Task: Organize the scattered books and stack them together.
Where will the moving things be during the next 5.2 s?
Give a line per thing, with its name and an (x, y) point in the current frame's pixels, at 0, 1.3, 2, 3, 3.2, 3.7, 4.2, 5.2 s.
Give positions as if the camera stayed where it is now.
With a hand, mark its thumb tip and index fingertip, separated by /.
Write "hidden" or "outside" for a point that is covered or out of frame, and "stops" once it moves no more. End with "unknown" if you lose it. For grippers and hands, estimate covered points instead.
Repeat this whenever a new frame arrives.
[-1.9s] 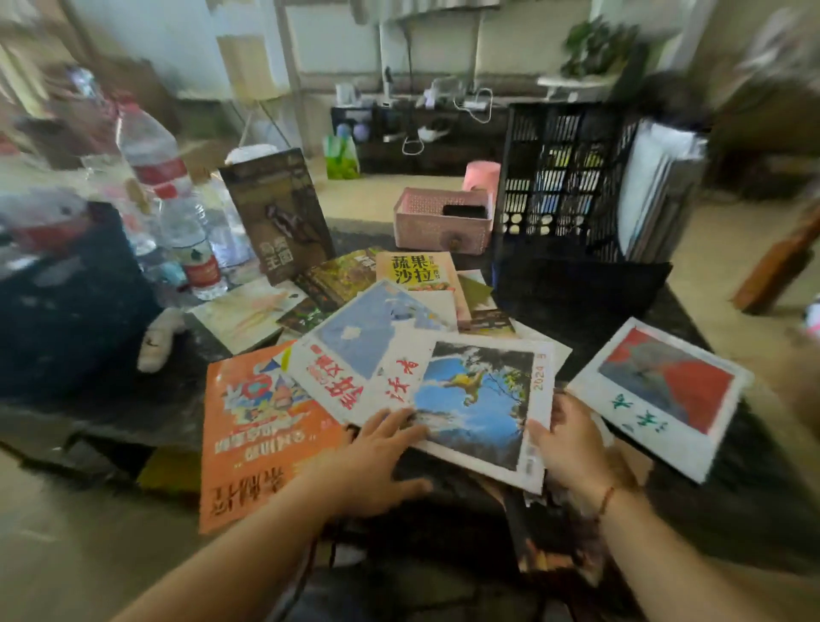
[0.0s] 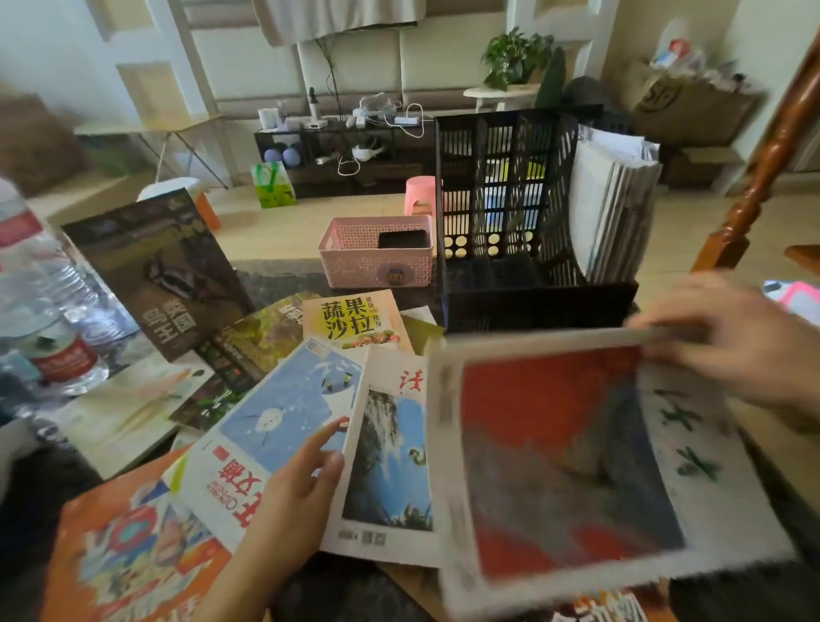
white Duzhe magazine with red and grey cover: (596, 462) (462, 404) (636, 451) (564, 423) (564, 423) (564, 423) (564, 423) hidden
Duzhe magazine with white horse on red cover: (357, 464) (357, 464) (357, 464) (357, 464) (357, 464) (333, 443) (428, 413) (689, 462)
light blue Youth Digest magazine: (269, 439) (269, 439) (269, 439) (307, 426) (287, 407) (254, 516) (252, 516) (222, 524)
left hand: (349, 441)/(354, 413) (399, 421)/(415, 394) (498, 480)/(485, 445) (327, 483)/(314, 449) (273, 447)/(282, 458) (118, 506)/(140, 492) (249, 481)/(226, 444) (432, 485)/(381, 426)
right hand: (638, 375)/(621, 362) (492, 402)/(497, 396) (687, 450)/(677, 441) (378, 427)/(388, 406) (402, 354)/(404, 379) (363, 426)/(402, 435) (490, 378)/(496, 359) (705, 428)/(725, 425)

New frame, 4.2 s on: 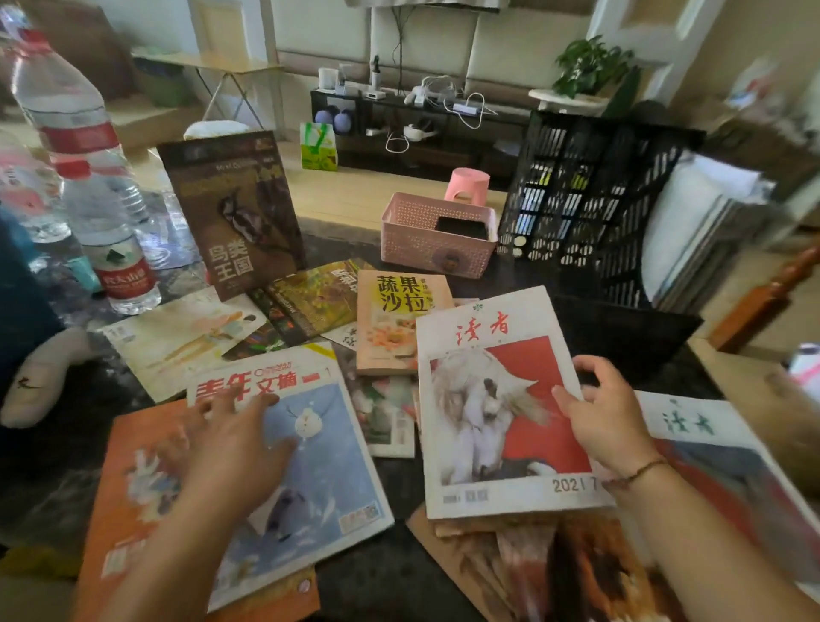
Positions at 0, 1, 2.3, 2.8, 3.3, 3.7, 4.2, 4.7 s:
Duzhe magazine with white horse on red cover: (502, 404) (731, 504) (805, 555) (805, 555) (805, 555) (805, 555) outside outside
light blue Youth Digest magazine: (288, 468) (275, 471) (262, 465) (592, 458) outside (729, 488) (756, 494) (760, 500)
brown reptile book: (525, 526) (492, 445) (508, 468) stops
left hand: (298, 435)/(277, 394) (477, 475)/(428, 408) (257, 436)/(193, 387) (348, 433)/(337, 414) (512, 446)/(493, 413) (704, 547)/(656, 460) outside/(697, 480) (768, 610)/(702, 485)
right hand: (556, 382)/(566, 366) (752, 474)/(769, 475) (325, 462)/(333, 435) unknown

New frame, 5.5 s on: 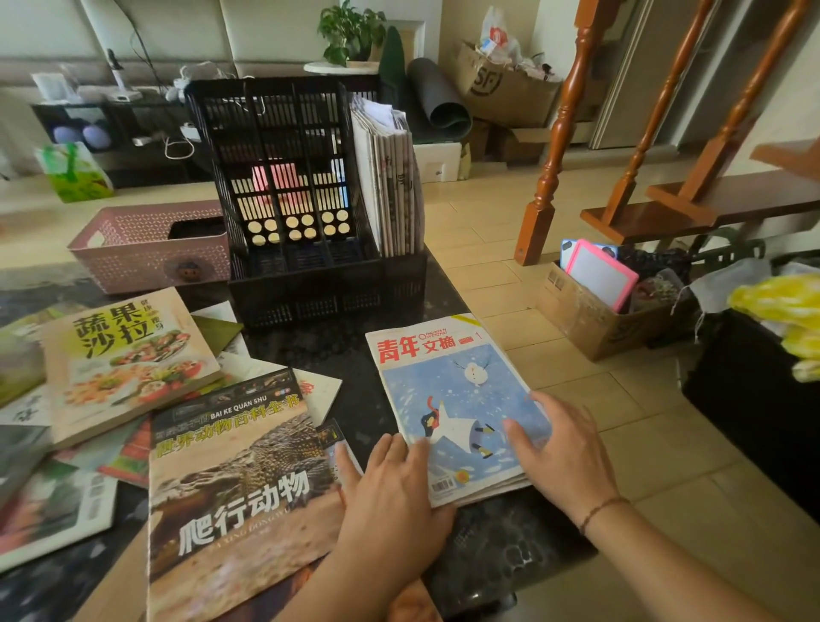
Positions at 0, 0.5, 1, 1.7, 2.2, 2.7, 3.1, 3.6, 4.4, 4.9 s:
light blue Youth Digest magazine: (459, 408) (468, 409) (281, 364) stops
Duzhe magazine with pink watercolor pagoda cover: (54, 510) (54, 510) (54, 510) outside outside outside outside outside outside outside
left hand: (459, 490)/(428, 420) (464, 499)/(425, 411) (461, 496)/(419, 406) outside outside outside outside outside outside outside
right hand: (504, 419)/(529, 390) (512, 505)/(526, 419) (493, 504)/(496, 414) (24, 564)/(52, 521) outside outside outside outside outside outside

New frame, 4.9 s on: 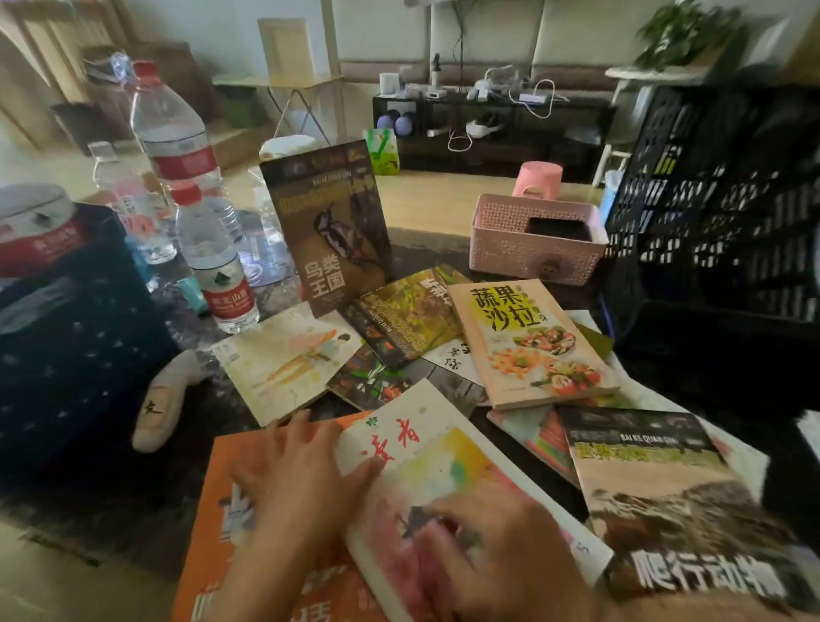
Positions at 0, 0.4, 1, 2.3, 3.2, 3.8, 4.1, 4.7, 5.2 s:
Duzhe magazine with pink watercolor pagoda cover: (455, 507) (416, 507) (359, 484) (382, 523) stops
yellow salad cookbook: (532, 341) (534, 340) (687, 488) (709, 553) (774, 490) stops
brown reptile book: (679, 513) (679, 513) (679, 513) hidden (656, 530) (652, 560) stops
pale green magazine with red temple and blue title block: (551, 436) (551, 436) (551, 436) (582, 488) (615, 464) (356, 409) (352, 416) (366, 414) (377, 408)
white magazine with blue bird on green cover: hidden hidden (592, 345) (592, 345) (592, 345) (592, 345) (578, 344) (596, 367) (803, 500)
left hand: (381, 448)/(340, 414) (351, 444)/(314, 402) (292, 438)/(264, 399) (532, 449)/(493, 440) (541, 442)/(534, 446) (276, 417)/(272, 426) (281, 426)/(253, 394) (322, 394)/(304, 375) (438, 492)/(402, 421)
right hand: (426, 521)/(421, 526) (507, 375)/(507, 342) (692, 535)/(666, 531) (779, 541)/outside outside/(671, 525) (580, 409)/(599, 388) (570, 385)/(622, 399) (653, 377)/(646, 366) outside

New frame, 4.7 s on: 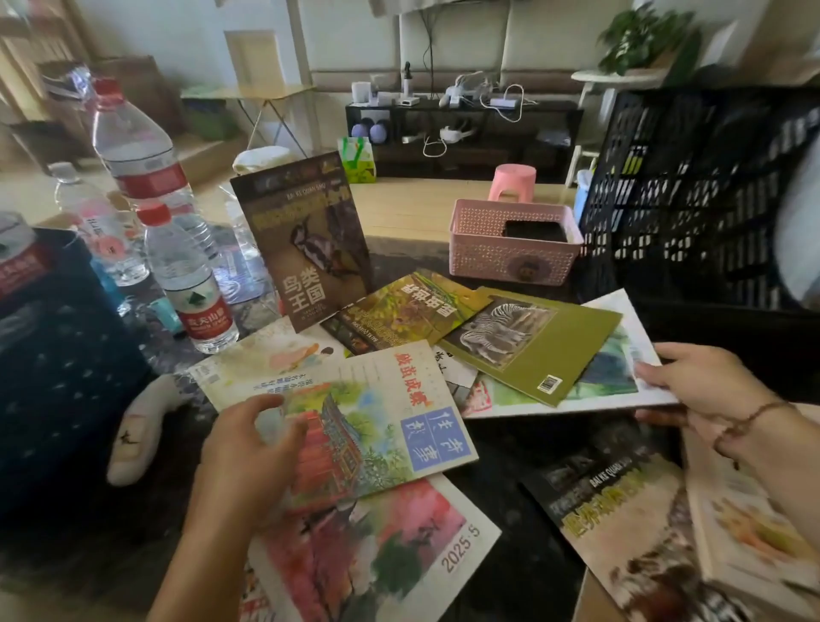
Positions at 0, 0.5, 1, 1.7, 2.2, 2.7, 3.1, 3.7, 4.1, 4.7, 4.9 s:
pale green magazine with red temple and blue title block: (352, 430) (351, 420) (339, 420) (314, 413) (301, 410) stops
white magazine with blue bird on green cover: (577, 365) (774, 481) (780, 482) (625, 576) (618, 560) stops
olive green book with zebras: (523, 340) (523, 340) (523, 340) (523, 340) (508, 363) (653, 336) (626, 370) stops
Duzhe magazine with cyclist and blue mountains cover: hidden (504, 311) (504, 311) (504, 311) (504, 311) (504, 311) (504, 311) (486, 320) (495, 312) (721, 382) (728, 431)
left hand: (306, 411)/(286, 393) (429, 503)/(389, 432) (433, 468)/(405, 415) (393, 447)/(363, 414) (374, 442)/(346, 401) (378, 440)/(346, 401) (389, 440)/(351, 400) (398, 448)/(370, 391) (413, 446)/(387, 389) (673, 424)/(657, 423) (683, 464)/(625, 440)
right hand: (631, 372)/(624, 362) outside (785, 557)/(764, 504) (563, 435)/(565, 429) (534, 381)/(589, 355) (716, 330)/(719, 310) (604, 362)/(598, 351) (487, 343)/(509, 345) (506, 335)/(513, 326) (792, 523)/(814, 482) outside

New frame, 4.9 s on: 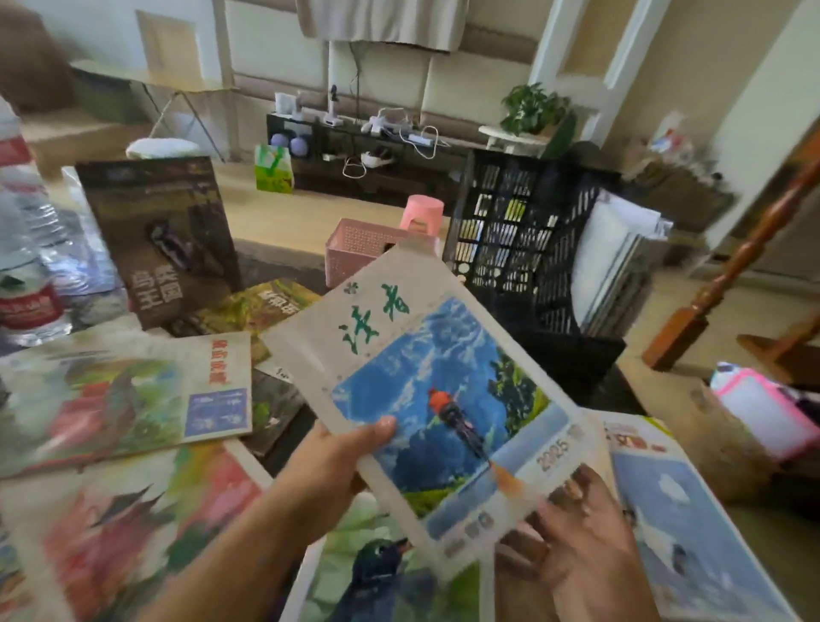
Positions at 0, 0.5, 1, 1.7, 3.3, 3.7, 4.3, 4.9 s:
Duzhe magazine with pink watercolor pagoda cover: (135, 532) (135, 532) (135, 532) (174, 525) (222, 520) (422, 514) (679, 506) (655, 509)
yellow salad cookbook: hidden (583, 496) (504, 480) (482, 450) stops
carnivore book with lion cover: outside outside outside outside (355, 430) (351, 445) stops
Duzhe magazine with cyclist and blue mountains cover: (436, 404) (746, 519) (689, 520) (672, 536) (672, 536) (672, 536) hidden hidden
left hand: (414, 434)/(396, 421) (649, 607)/(651, 541) (600, 591)/(579, 521) (179, 523)/(129, 449) (189, 509)/(181, 498) unknown
right hand: (496, 525)/(523, 469) outside/(808, 585) (764, 547)/(741, 536) outside (425, 469)/(430, 466) (417, 470)/(417, 464) (742, 544)/(737, 515) (730, 535)/(723, 530)

